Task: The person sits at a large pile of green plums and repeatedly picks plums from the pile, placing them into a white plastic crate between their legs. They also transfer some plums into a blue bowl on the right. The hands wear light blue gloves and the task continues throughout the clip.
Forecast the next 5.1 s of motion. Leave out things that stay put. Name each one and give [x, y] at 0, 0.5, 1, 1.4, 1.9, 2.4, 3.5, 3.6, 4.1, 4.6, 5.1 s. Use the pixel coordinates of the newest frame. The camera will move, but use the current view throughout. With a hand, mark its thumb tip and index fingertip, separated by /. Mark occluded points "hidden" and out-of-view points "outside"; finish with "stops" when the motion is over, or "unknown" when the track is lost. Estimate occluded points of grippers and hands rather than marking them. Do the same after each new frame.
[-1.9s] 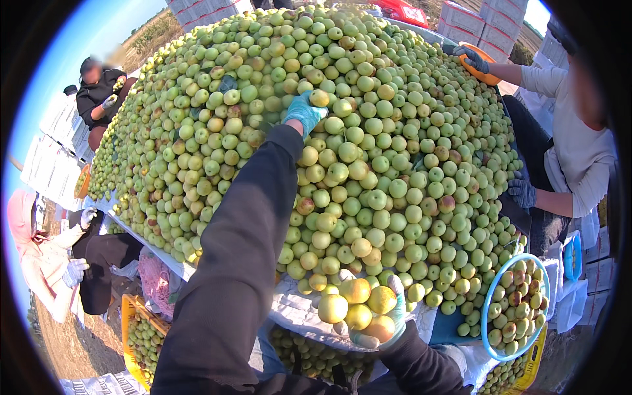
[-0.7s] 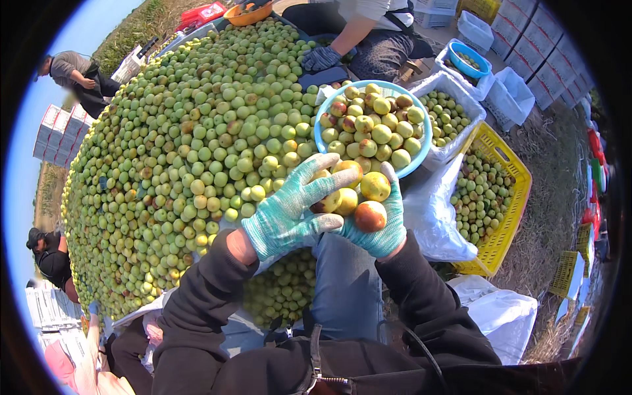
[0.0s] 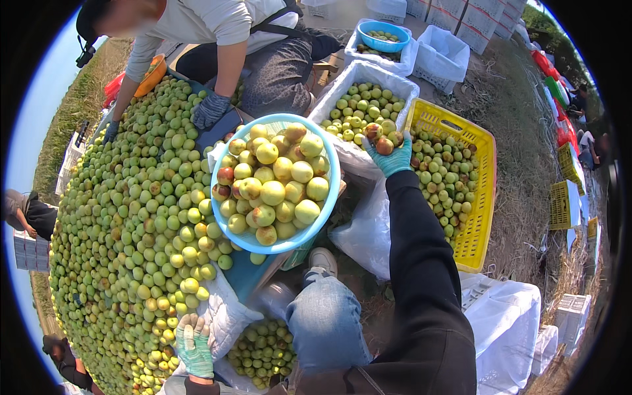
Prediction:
small handful of green plums: hidden hidden [182, 320] [191, 321] [235, 360] hidden hidden hidden hidden hidden hidden
small handful of green plums: hidden hidden [200, 281] [203, 288] [271, 333] hidden hidden hidden hidden hidden hidden
double handful of green plums: hidden hidden hidden hidden hidden hidden [177, 320] [191, 339] hidden hidden hidden
left hand: [185, 326]/[186, 316] [160, 335]/[154, 328] [194, 330]/[175, 320] [202, 327]/[191, 318] [236, 360]/[231, 352] [198, 314]/[185, 308] [189, 337]/[170, 310] [205, 355]/[183, 328] [242, 354]/[233, 347] [237, 371]/[234, 362] [187, 329]/[173, 319]
right hand: [407, 130]/[383, 125] [425, 99]/[401, 86] [206, 292]/[192, 275] [205, 299]/[198, 283] [265, 338]/[258, 325] [197, 307]/[197, 294] [195, 335]/[171, 309] [209, 353]/[185, 327] [268, 323]/[268, 305] [256, 352]/[255, 347] [190, 322]/[172, 309]

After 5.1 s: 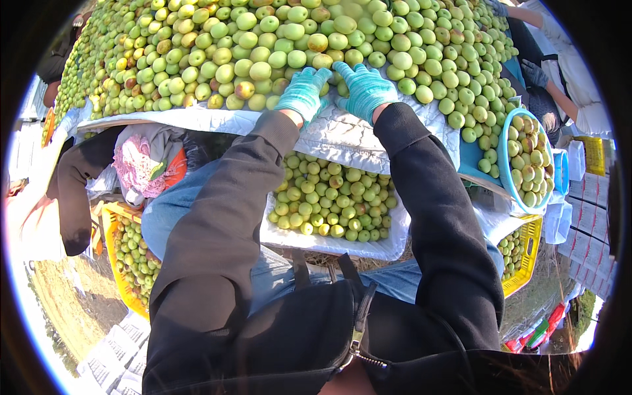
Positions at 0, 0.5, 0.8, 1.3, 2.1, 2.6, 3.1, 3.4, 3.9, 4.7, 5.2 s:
large green plum: hidden [358, 100] [417, 143] [428, 178] [418, 168] [430, 163] [419, 161] [424, 160] [425, 174] [435, 217] hidden
large green plum: hidden hidden hidden hidden hidden [434, 140] [422, 140] [427, 139] [425, 151] [434, 194] [420, 212]
few yellowish plums: hidden hidden hidden hidden hidden hidden hidden hidden [439, 48] [317, 171] hidden
left hand: [327, 99]/[328, 74] [364, 123]/[359, 82] [370, 85]/[385, 61] [357, 57]/[353, 47] [411, 89]/[429, 76] [439, 84]/[440, 60] [451, 99]/[464, 78] [449, 60]/[458, 44] [445, 68]/[450, 57] [329, 186]/[328, 163] [290, 188]/[285, 164]
right hand: [343, 100]/[343, 69] [369, 130]/[377, 97] [401, 142]/[407, 129] [439, 130]/[436, 173] [416, 129]/[404, 130] [448, 122]/[418, 125] [434, 122]/[409, 129] [440, 121]/[414, 128] [437, 133]/[410, 142] [445, 182]/[416, 192] [408, 223]/[408, 202]

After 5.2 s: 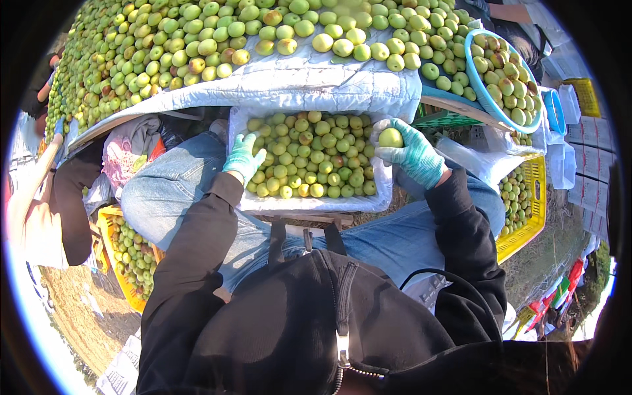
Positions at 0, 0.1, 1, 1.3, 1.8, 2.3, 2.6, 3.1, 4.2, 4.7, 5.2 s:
large green plum: [390, 140] [415, 141] hidden hidden hidden hidden hidden hidden hidden hidden hidden
handful of green plums: hidden hidden [344, 45] [349, 48] [265, 117] [261, 139] hidden hidden hidden hidden hidden
handful of green plums: hidden hidden [400, 54] [400, 54] [377, 55] [329, 141] [286, 148] [303, 147] hidden hidden hidden
double handful of green plums: hidden hidden hidden hidden hidden hidden hidden hidden [294, 42] [340, 137] hidden
left hand: [263, 155]/[256, 134] [266, 155]/[261, 138] [337, 87]/[347, 72] [347, 55]/[360, 34] [286, 102]/[286, 91] [269, 135]/[271, 118] [266, 127]/[284, 121] [253, 160]/[253, 146] [289, 61]/[292, 34] [325, 143]/[327, 123] [284, 95]/[284, 90]
right hand: [378, 154]/[375, 134] [404, 159]/[407, 135] [510, 158]/[504, 152] [423, 77]/[419, 58] [368, 63]/[372, 44] [347, 109]/[311, 121] [296, 125]/[284, 133] [290, 160]/[301, 146] [292, 64]/[297, 28] [358, 142]/[361, 111] [371, 144]/[372, 130]

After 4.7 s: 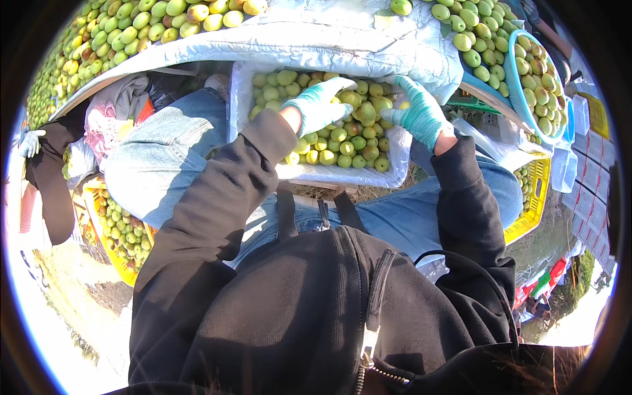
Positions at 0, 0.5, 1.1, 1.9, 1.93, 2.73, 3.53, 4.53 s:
yellow-green plum: hidden [306, 55] [278, 1] hidden hidden hidden hidden hidden
handful of pale green plums: hidden hidden hidden outside outside outside outside [383, 65]
few yellowish plums: hidden hidden hidden hidden hidden hidden outside [255, 76]
left hand: [347, 112]/[349, 88] [307, 53]/[306, 46] [290, 18]/outside [208, 10]/outside [224, 5]/outside outside outside [267, 92]/[272, 59]
right hand: [383, 115]/[389, 81] [397, 119]/[398, 103] [365, 76]/[361, 62] [336, 77]/[332, 59] [335, 76]/[330, 59] outside outside [409, 24]/[343, 32]

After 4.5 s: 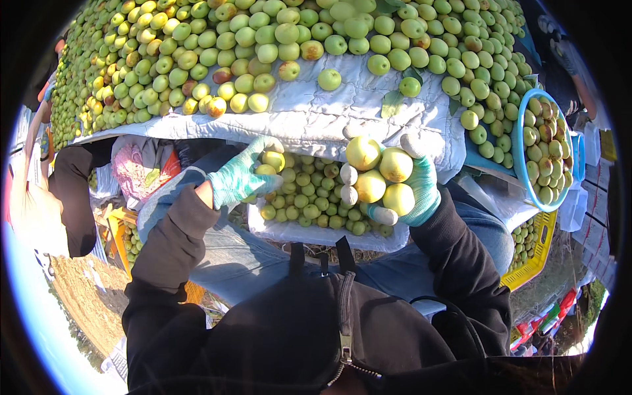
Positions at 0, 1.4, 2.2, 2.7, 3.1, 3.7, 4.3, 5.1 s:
handful of pale green plums: [380, 176] [322, 176] hidden hidden hidden hidden hidden hidden
few yellowish plums: [270, 163] [136, 261] hidden hidden hidden hidden hidden hidden
handful of green and blushed plums: hidden hidden hidden [394, 136] [449, 90] [411, 187] [395, 189] hidden
handful of pale green plums: hidden hidden hidden hidden [388, 65] [280, 174] [272, 194] hidden
left hand: [280, 180]/[285, 145] [120, 251]/[120, 249] [310, 70]/[315, 44] [393, 62]/[385, 40] [395, 81]/[398, 55] [281, 150]/[296, 152] [269, 202]/[273, 189] [306, 96]/[300, 61]
right hand: [411, 128]/[347, 137] [322, 160]/[317, 155] [344, 183]/[338, 171] [403, 110]/[378, 100] [439, 79]/[440, 69] [422, 152]/[396, 172] [385, 191]/[396, 175] [375, 179]/[379, 158]

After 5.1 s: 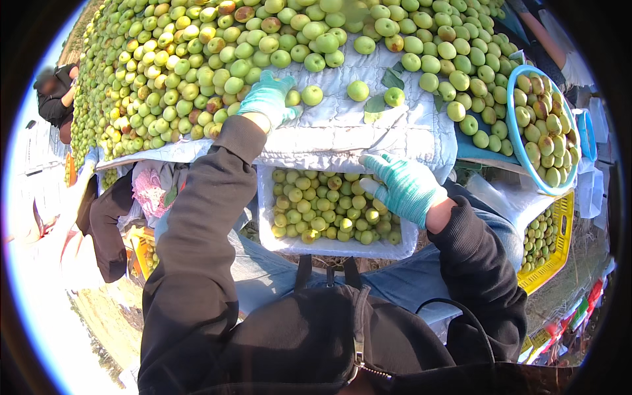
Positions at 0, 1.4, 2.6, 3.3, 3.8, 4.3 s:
handful of yellow-green plums: hidden [411, 134] [413, 203] [460, 207] [537, 225] hidden
small handful of green plums: hidden [437, 87] [337, 217] hidden hidden hidden
left hand: [298, 114]/[290, 82] [438, 105]/[448, 71] [341, 225]/[344, 210] [374, 180]/[381, 170] [455, 134]/[462, 122] [461, 67]/[464, 50]
right hand: [365, 183]/[369, 163] [433, 109]/[401, 104] [408, 196]/[403, 192] [453, 212]/[450, 209] [543, 217]/[537, 212] [519, 196]/[512, 180]

